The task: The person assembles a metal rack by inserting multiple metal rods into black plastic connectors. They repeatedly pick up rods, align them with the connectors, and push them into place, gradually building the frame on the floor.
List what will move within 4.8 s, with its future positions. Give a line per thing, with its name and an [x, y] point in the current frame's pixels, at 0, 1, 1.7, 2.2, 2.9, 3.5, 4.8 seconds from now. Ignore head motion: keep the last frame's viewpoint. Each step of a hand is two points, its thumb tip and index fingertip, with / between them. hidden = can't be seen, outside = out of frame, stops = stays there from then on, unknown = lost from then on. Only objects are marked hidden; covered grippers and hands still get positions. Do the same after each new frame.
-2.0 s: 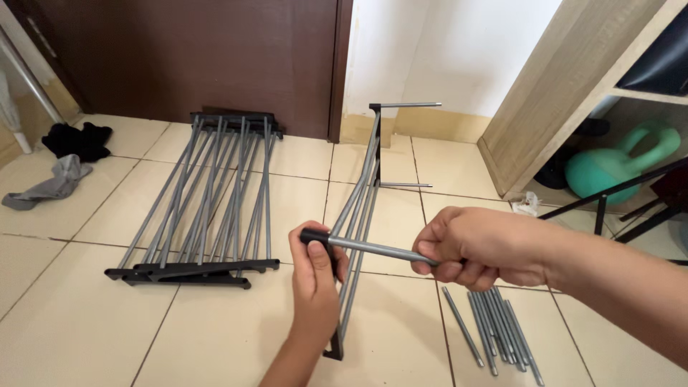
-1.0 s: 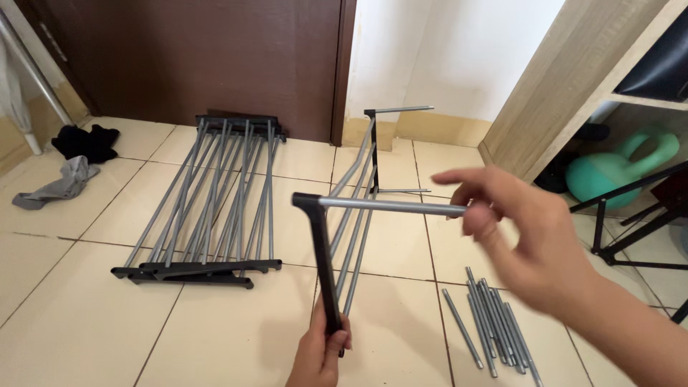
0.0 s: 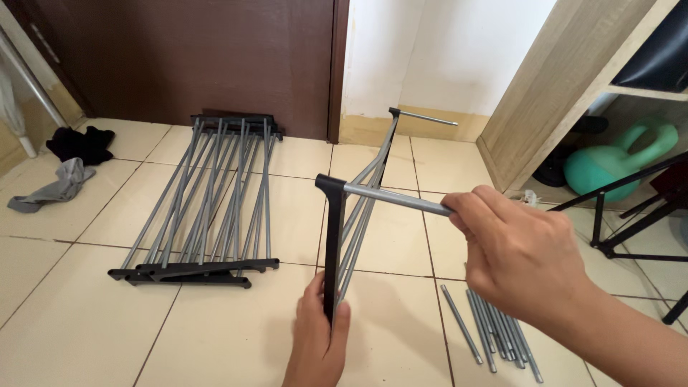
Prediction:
rack shelf with black ends and short legs: [362, 206] [368, 198] [368, 206] [366, 206] [365, 204] [366, 205] [307, 195]
short gray metal rod: [400, 200] [406, 194] [401, 198] [397, 196] [404, 193] [413, 199] [226, 108]
left hand: [346, 299]/[328, 267] [346, 274]/[337, 192] [346, 274]/[330, 198] [341, 273]/[329, 192] [345, 275]/[328, 195] [353, 278]/[336, 201] [301, 268]/[274, 238]
right hand: [462, 220]/[454, 208] [471, 219]/[462, 212] [463, 221]/[459, 215] [459, 213]/[448, 206] [463, 200]/[456, 197] [474, 207]/[464, 231] [490, 323]/[492, 321]

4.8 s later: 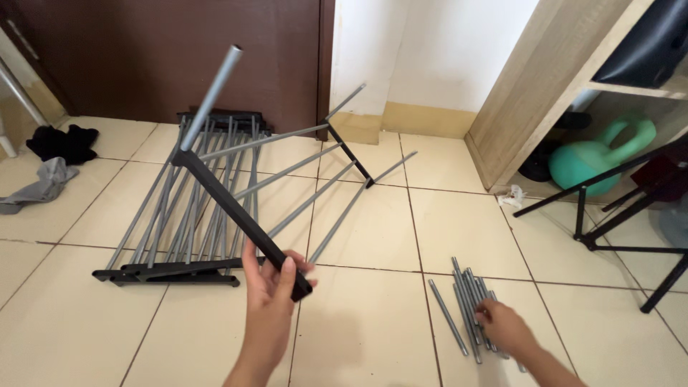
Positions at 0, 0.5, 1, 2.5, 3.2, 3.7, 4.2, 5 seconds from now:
rack shelf with black ends and short legs: [296, 188] [296, 189] [304, 203] [295, 216] [296, 153] [307, 159] [313, 166] [311, 169]
short gray metal rod: [211, 99] [185, 107] [179, 147] [193, 139] outside outside outside outside
short gray metal rod: [448, 317] [435, 308] [460, 286] [303, 259] [329, 176] [375, 82] [366, 90] [367, 87]
left hand: [289, 262]/[262, 232] [297, 260]/[248, 214] [292, 284]/[256, 236] [290, 294]/[285, 263] [271, 193]/[286, 177] [268, 28]/[317, 83] [266, 35]/[301, 103] [271, 43]/[299, 80]
right hand: [477, 314]/[479, 311] [435, 330]/[446, 308] [473, 303]/[470, 295] [341, 246]/[323, 244] [391, 137]/[367, 148] [454, 73]/[457, 76] [418, 63]/[417, 96] [452, 88]/[449, 89]

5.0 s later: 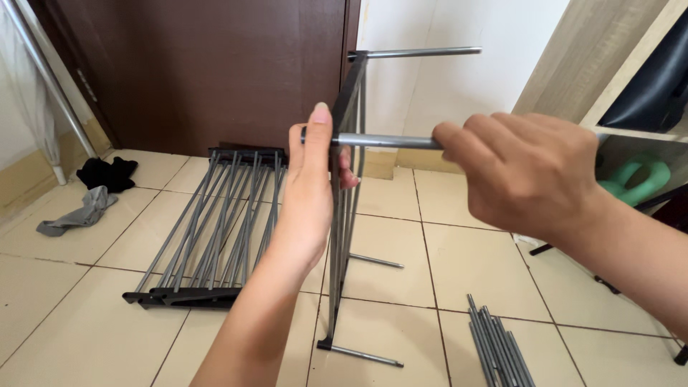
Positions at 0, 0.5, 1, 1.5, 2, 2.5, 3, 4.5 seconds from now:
short gray metal rod: [423, 52] [413, 54] [421, 50] [423, 53] [425, 47] [418, 53] [425, 50] [439, 59]
left hand: [317, 112]/[334, 137] [316, 112]/[323, 113] [311, 110]/[345, 110] [306, 107]/[341, 107] [302, 109]/[337, 108] [307, 112]/[338, 111] [311, 110]/[342, 111] [320, 111]/[348, 112]
right hand: [464, 145]/[462, 145] [450, 134]/[457, 143] [437, 126]/[432, 156] [451, 150]/[444, 164] [456, 140]/[434, 132] [441, 129]/[438, 138] [431, 141]/[426, 157] [405, 142]/[394, 165]

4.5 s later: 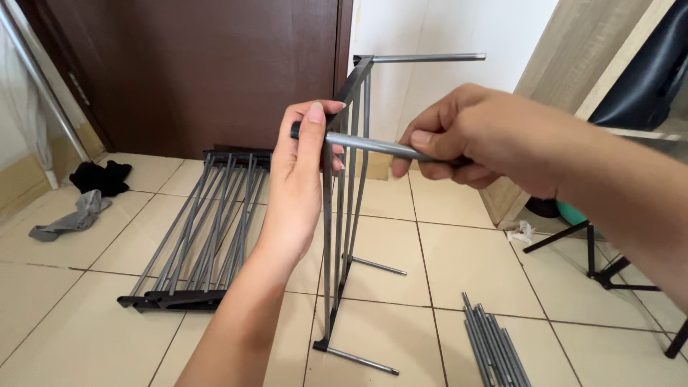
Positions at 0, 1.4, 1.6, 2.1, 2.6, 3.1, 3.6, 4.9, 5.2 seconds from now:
rack shelf with black ends and short legs: [344, 215] [341, 207] [346, 206] [333, 207] [327, 206] [328, 204] [325, 206] [334, 208] [334, 208]
short gray metal rod: [428, 58] [421, 53] [432, 49] [403, 44] [400, 41] [401, 35] [396, 34] [415, 40] [418, 41]
short gray metal rod: [391, 149] [391, 145] [380, 140] [389, 139] [379, 136] [385, 134] [391, 134] [385, 142] [380, 138]
right hand: [396, 140]/[386, 163] [434, 146]/[439, 166] [466, 139]/[455, 142] [412, 128]/[424, 165] [442, 142]/[440, 152] [474, 137]/[455, 135] [443, 127]/[441, 143] [427, 137]/[420, 163] [453, 142]/[435, 135]

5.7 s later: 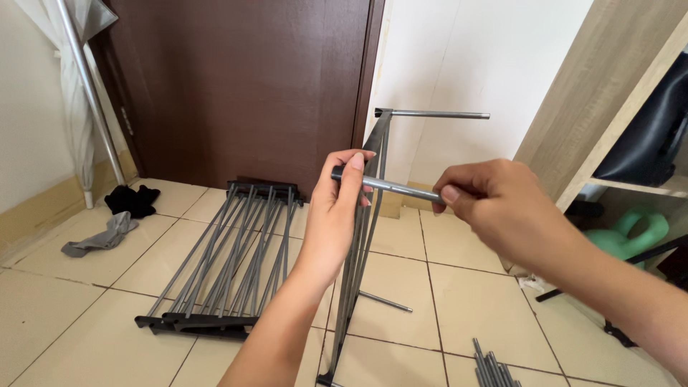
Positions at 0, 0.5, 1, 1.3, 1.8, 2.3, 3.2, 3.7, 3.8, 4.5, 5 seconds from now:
rack shelf with black ends and short legs: [357, 247] [352, 246] [354, 247] [354, 246] [355, 249] [351, 252] [305, 253] [313, 257] [339, 260] [430, 266] [425, 265]
short gray metal rod: [440, 114] [422, 110] [423, 110] [424, 109] [427, 112] [422, 113] [293, 110] [274, 143] [286, 156] [369, 197] [370, 193]
short gray metal rod: [404, 190] [402, 187] [402, 184] [402, 186] [411, 188] [413, 190] [272, 120] [252, 131] [250, 161] [336, 231] [338, 226]
left hand: [357, 160]/[374, 159] [354, 160]/[369, 159] [351, 158]/[367, 157] [354, 159]/[369, 160] [361, 162]/[375, 161] [364, 162]/[371, 155] [320, 291]/[303, 264] [330, 279]/[316, 258] [346, 278]/[337, 262] [403, 345]/[379, 314] [300, 358]/[296, 318]
right hand: [447, 195]/[446, 211] [467, 196]/[452, 199] [466, 186]/[452, 183] [465, 194]/[445, 193] [485, 200]/[458, 191] [441, 179]/[446, 213] [458, 353]/[465, 351] [472, 337]/[464, 332] [499, 316]/[493, 312] [557, 307]/[556, 303] [546, 291]/[547, 282]

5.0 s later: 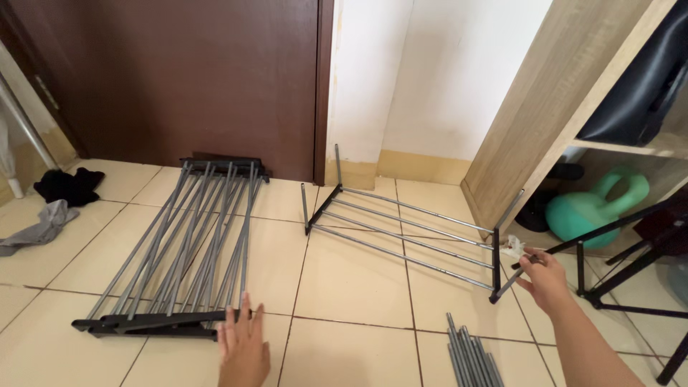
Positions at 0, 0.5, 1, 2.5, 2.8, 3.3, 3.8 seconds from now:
rack shelf with black ends and short legs: [400, 239] [399, 240] [399, 247] [396, 258] stops
short gray metal rod: [338, 164] [338, 163] [342, 168] [337, 180] stops
short gray metal rod: [304, 203] [304, 209] [307, 208] [299, 220] stops
four-bar rack shelf with black ends: [196, 242] [196, 242] [198, 243] [13, 186] [331, 270] [399, 272] [347, 354]
left hand: [266, 346]/[260, 304] [245, 332]/[239, 299] [232, 326]/[233, 312] outside [142, 348]/[148, 339] [220, 362]/[230, 360] outside
right hand: [521, 260]/[523, 251] [503, 300]/[522, 272] [525, 283]/[520, 271] [376, 284]/[357, 281] [479, 230]/[408, 222] [436, 274]/[429, 253] [397, 337]/[384, 328]

